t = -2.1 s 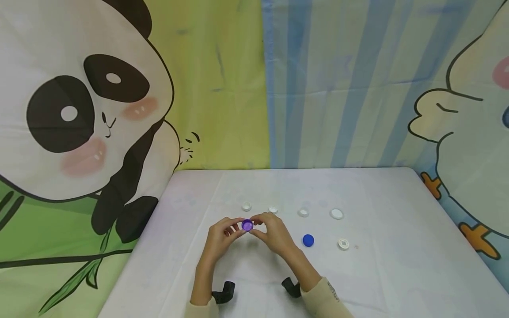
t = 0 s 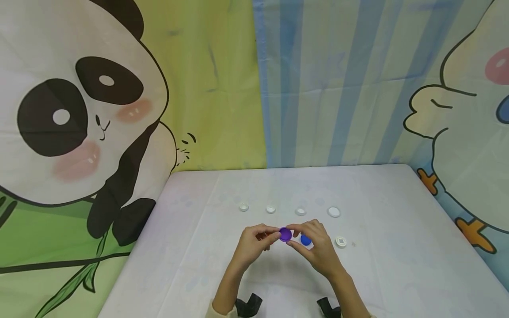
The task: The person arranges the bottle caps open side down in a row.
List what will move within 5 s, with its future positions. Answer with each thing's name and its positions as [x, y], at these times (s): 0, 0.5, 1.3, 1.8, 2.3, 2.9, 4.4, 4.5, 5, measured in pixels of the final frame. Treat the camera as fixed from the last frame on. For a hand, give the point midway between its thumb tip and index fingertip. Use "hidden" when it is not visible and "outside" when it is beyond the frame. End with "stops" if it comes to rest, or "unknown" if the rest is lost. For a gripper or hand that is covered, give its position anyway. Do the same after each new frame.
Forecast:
purple bottle cap: [285, 234] [284, 235] [282, 230] [286, 235] [286, 237] [288, 235] [239, 228] [239, 230] [239, 236]
left hand: [279, 235] [278, 236] [276, 231] [280, 238] [280, 239] [280, 238] [234, 232] [234, 233] [234, 239]
right hand: [286, 238] [285, 239] [289, 232] [289, 236] [288, 238] [289, 237] [238, 230] [238, 232] [238, 237]

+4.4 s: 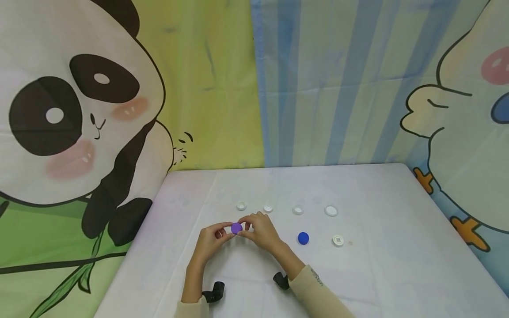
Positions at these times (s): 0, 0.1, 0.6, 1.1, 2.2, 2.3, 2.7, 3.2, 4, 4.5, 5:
white bottle cap with blue logo: [241, 207] [241, 207] [241, 207] [241, 207] [241, 205] [241, 205] [241, 205] [244, 197] [262, 207] [271, 224] [273, 229]
left hand: [232, 231] [231, 233] [231, 238] [229, 238] [237, 207] [237, 207] [238, 208] [240, 199] [257, 210] [267, 227] [269, 232]
right hand: [236, 230] [235, 232] [235, 236] [237, 238] [244, 206] [243, 206] [243, 207] [246, 199] [265, 210] [273, 228] [275, 233]

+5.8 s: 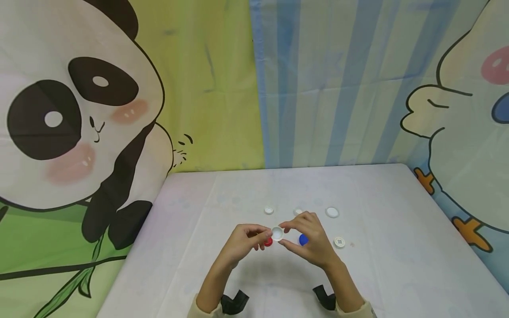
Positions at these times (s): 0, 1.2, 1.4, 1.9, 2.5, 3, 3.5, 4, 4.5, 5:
white bottle cap with blue logo: [277, 233] [278, 231] [279, 233] [281, 236] [281, 237] [284, 233] [280, 234] [262, 210] [249, 196] [245, 205]
left hand: [270, 235] [272, 235] [273, 236] [275, 239] [275, 240] [274, 236] [274, 237] [256, 213] [244, 197] [241, 206]
right hand: [279, 236] [282, 233] [282, 235] [282, 238] [282, 238] [285, 237] [281, 237] [263, 214] [249, 199] [245, 207]

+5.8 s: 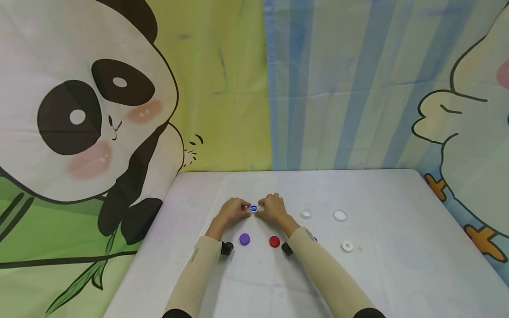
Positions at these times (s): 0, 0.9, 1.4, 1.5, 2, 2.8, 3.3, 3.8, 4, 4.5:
white bottle cap with green print: hidden [276, 210] [277, 211] [277, 211] [281, 202] [289, 217] [291, 229] stops
left hand: [248, 211] [273, 210] [274, 211] [274, 211] [278, 203] [286, 220] [286, 231] stops
right hand: [255, 209] [278, 211] [277, 212] [277, 212] [281, 203] [290, 221] [292, 232] stops

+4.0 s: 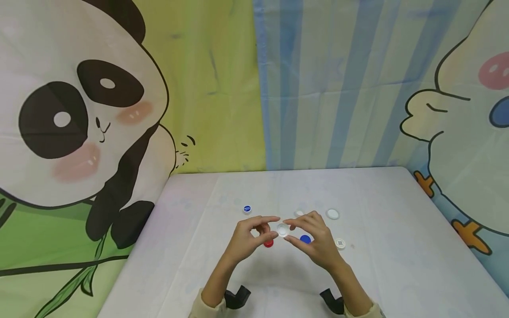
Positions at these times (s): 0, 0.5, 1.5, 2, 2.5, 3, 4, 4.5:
white bottle cap with green print: [283, 230] [283, 231] [283, 230] [283, 232] [282, 234] [285, 227] [284, 230] [277, 206]
left hand: [277, 229] [278, 233] [277, 233] [278, 234] [278, 236] [278, 233] [279, 233] [273, 209]
right hand: [285, 233] [284, 234] [286, 228] [285, 233] [284, 234] [286, 230] [285, 232] [278, 208]

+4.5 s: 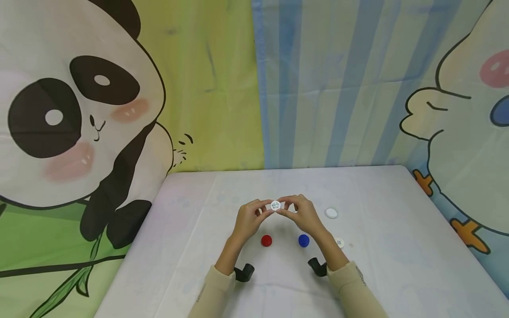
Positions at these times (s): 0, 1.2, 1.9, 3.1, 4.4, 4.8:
left hand: [271, 209] [268, 215] [268, 209] [296, 214] [296, 213] [293, 222]
right hand: [276, 208] [271, 215] [284, 207] [301, 213] [302, 214] [299, 223]

